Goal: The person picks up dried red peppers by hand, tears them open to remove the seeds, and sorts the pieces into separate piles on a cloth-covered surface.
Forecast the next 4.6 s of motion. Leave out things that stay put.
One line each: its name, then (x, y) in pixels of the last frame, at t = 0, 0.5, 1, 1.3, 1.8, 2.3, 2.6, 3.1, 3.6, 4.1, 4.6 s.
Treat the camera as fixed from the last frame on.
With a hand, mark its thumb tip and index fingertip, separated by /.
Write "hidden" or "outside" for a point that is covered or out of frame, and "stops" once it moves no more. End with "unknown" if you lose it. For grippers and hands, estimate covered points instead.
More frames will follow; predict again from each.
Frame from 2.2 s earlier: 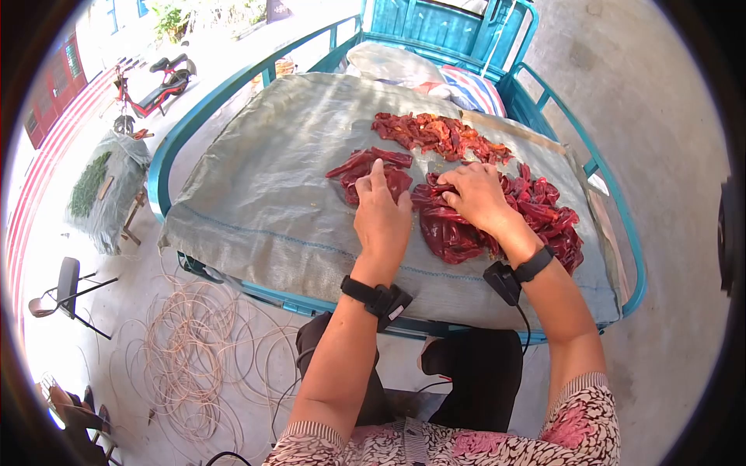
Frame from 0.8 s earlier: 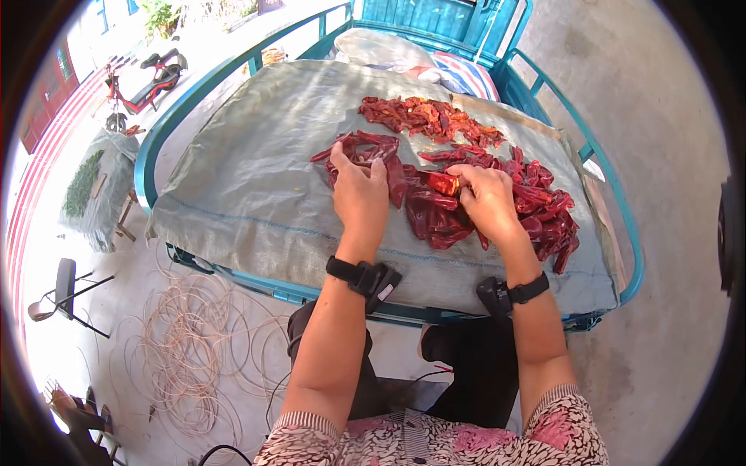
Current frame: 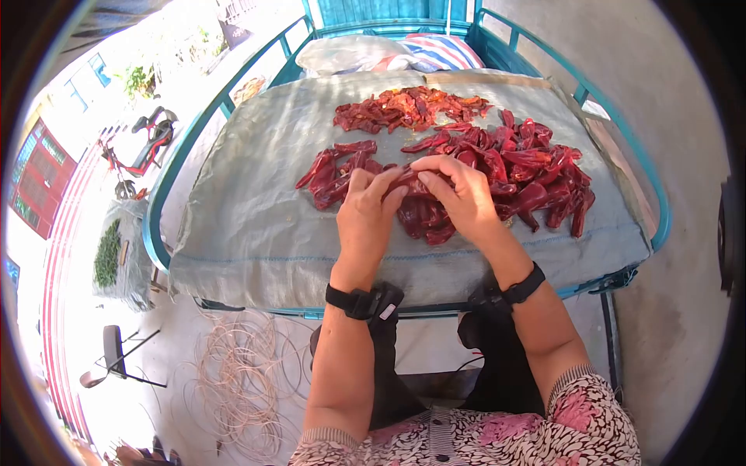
dried red pepper: (406, 178) (379, 164) hidden hidden hidden hidden hidden hidden hidden hidden hidden
dried red pepper: hidden (440, 182) (432, 159) (422, 178) (392, 168) hidden hidden hidden hidden hidden hidden
dried red pepper: hidden hidden hidden hidden (406, 201) (389, 184) (366, 161) hidden hidden hidden hidden
dried red pepper: hidden hidden hidden hidden hidden (417, 206) (414, 212) (407, 180) hidden hidden hidden
dried red pepper: hidden hidden hidden hidden hidden hidden hidden hidden hidden (435, 191) (415, 175)
left hand: (396, 190)/(391, 170) (374, 169)/(362, 153) (391, 180)/(388, 152) (401, 194)/(402, 168) (414, 215)/(396, 197) (385, 202)/(376, 180) (368, 180)/(357, 160) (414, 185)/(398, 160) (415, 201)/(396, 163) (398, 206)/(391, 176) (413, 198)/(400, 160)
right hand: (426, 177)/(421, 164) (446, 191)/(443, 176) (455, 182)/(457, 167) (439, 192)/(438, 172) (422, 163)/(426, 139) (437, 166)/(433, 158) (429, 204)/(413, 196) (420, 191)/(412, 171) (448, 211)/(459, 194) (449, 202)/(456, 190) (447, 168)/(448, 158)

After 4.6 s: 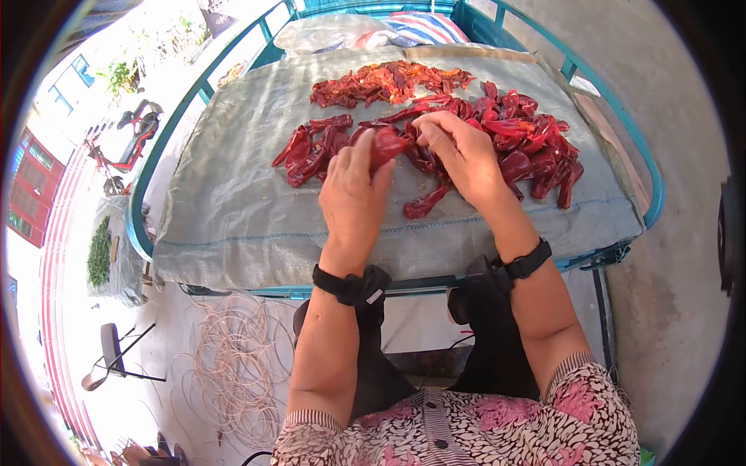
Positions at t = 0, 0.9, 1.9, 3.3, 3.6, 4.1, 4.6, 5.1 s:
dried red pepper: (424, 204) (424, 204) (419, 160) hidden hidden hidden hidden hidden
dried red pepper: hidden hidden hidden (434, 142) (381, 148) (368, 133) hidden hidden
dried red pepper: hidden hidden hidden hidden hidden hidden (397, 134) (381, 140)
left hand: (387, 169)/(372, 130) (385, 142)/(374, 148) (411, 155)/(399, 144) (391, 167)/(377, 139) (364, 136)/(369, 135) (359, 146)/(349, 127) (368, 151)/(366, 137) (365, 138)/(369, 142)
right hand: (419, 135)/(421, 126) (416, 171)/(412, 157) (421, 172)/(424, 153) (430, 139)/(439, 134) (402, 149)/(406, 143) (399, 145)/(412, 144) (405, 137)/(414, 132) (401, 139)/(406, 129)

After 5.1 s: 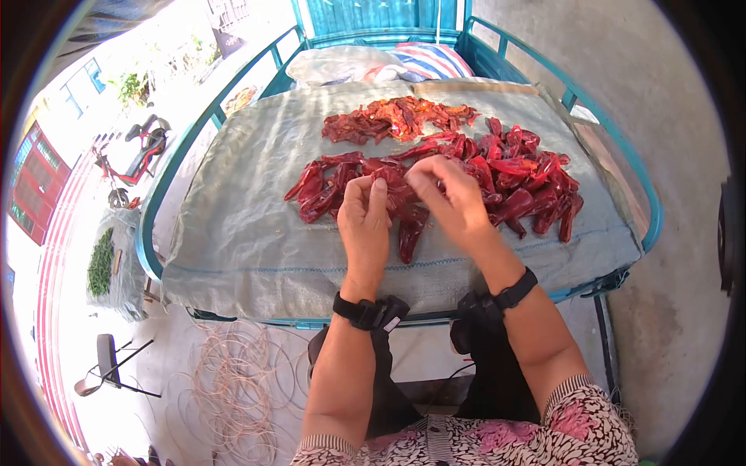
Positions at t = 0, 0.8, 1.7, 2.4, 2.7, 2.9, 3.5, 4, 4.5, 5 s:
dried red pepper: hidden (406, 157) (376, 177) hidden hidden hidden hidden hidden hidden hidden
dried red pepper: hidden hidden (464, 170) (407, 178) (397, 178) (379, 173) (382, 166) hidden hidden hidden
dried red pepper: hidden hidden hidden hidden hidden hidden (432, 167) (406, 183) (376, 172) (373, 174)
dried red pepper: hidden hidden hidden hidden hidden hidden hidden hidden (456, 202) (444, 177)
left hand: (379, 179)/(382, 183) (368, 180)/(367, 174) (380, 172)/(346, 154) (409, 189)/(389, 164) (380, 184)/(367, 181) (370, 183)/(356, 170) (393, 195)/(395, 183) (399, 185)/(384, 167) (374, 183)/(357, 156) (413, 192)/(402, 168)
right hand: (414, 182)/(418, 172) (430, 158)/(430, 154) (466, 177)/(469, 160) (424, 185)/(420, 166) (445, 163)/(448, 143) (437, 174)/(451, 152) (433, 181)/(442, 150) (417, 204)/(413, 166) (456, 209)/(456, 188) (443, 185)/(443, 161)

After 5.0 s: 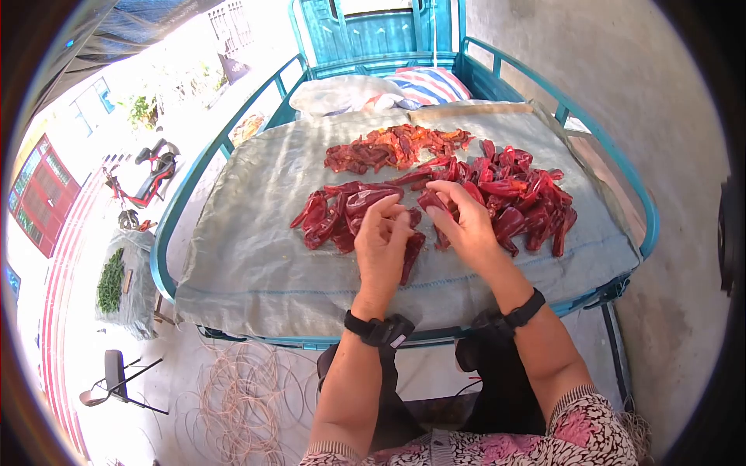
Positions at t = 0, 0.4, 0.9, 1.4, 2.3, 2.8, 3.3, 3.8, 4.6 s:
dried red pepper: (434, 203) (411, 218) (433, 232) hidden hidden hidden hidden hidden hidden
dried red pepper: hidden hidden (468, 214) (433, 217) (425, 216) (431, 231) stops
dried red pepper: hidden hidden hidden hidden hidden hidden (440, 178) (418, 191) hidden
left hand: (405, 218)/(394, 196) (409, 222)/(399, 199) (409, 220)/(404, 202) (423, 217)/(418, 207) (415, 204)/(417, 203) (390, 193)/(398, 192) (363, 172)/(371, 167) (403, 184)/(396, 171) (404, 196)/(400, 183)
right hand: (432, 210)/(432, 188) (445, 191)/(441, 185) (471, 223)/(472, 206) (447, 204)/(444, 198) (425, 214)/(426, 201) (436, 214)/(435, 197) (450, 188)/(439, 171) (439, 202)/(438, 192) (440, 182)/(439, 169)

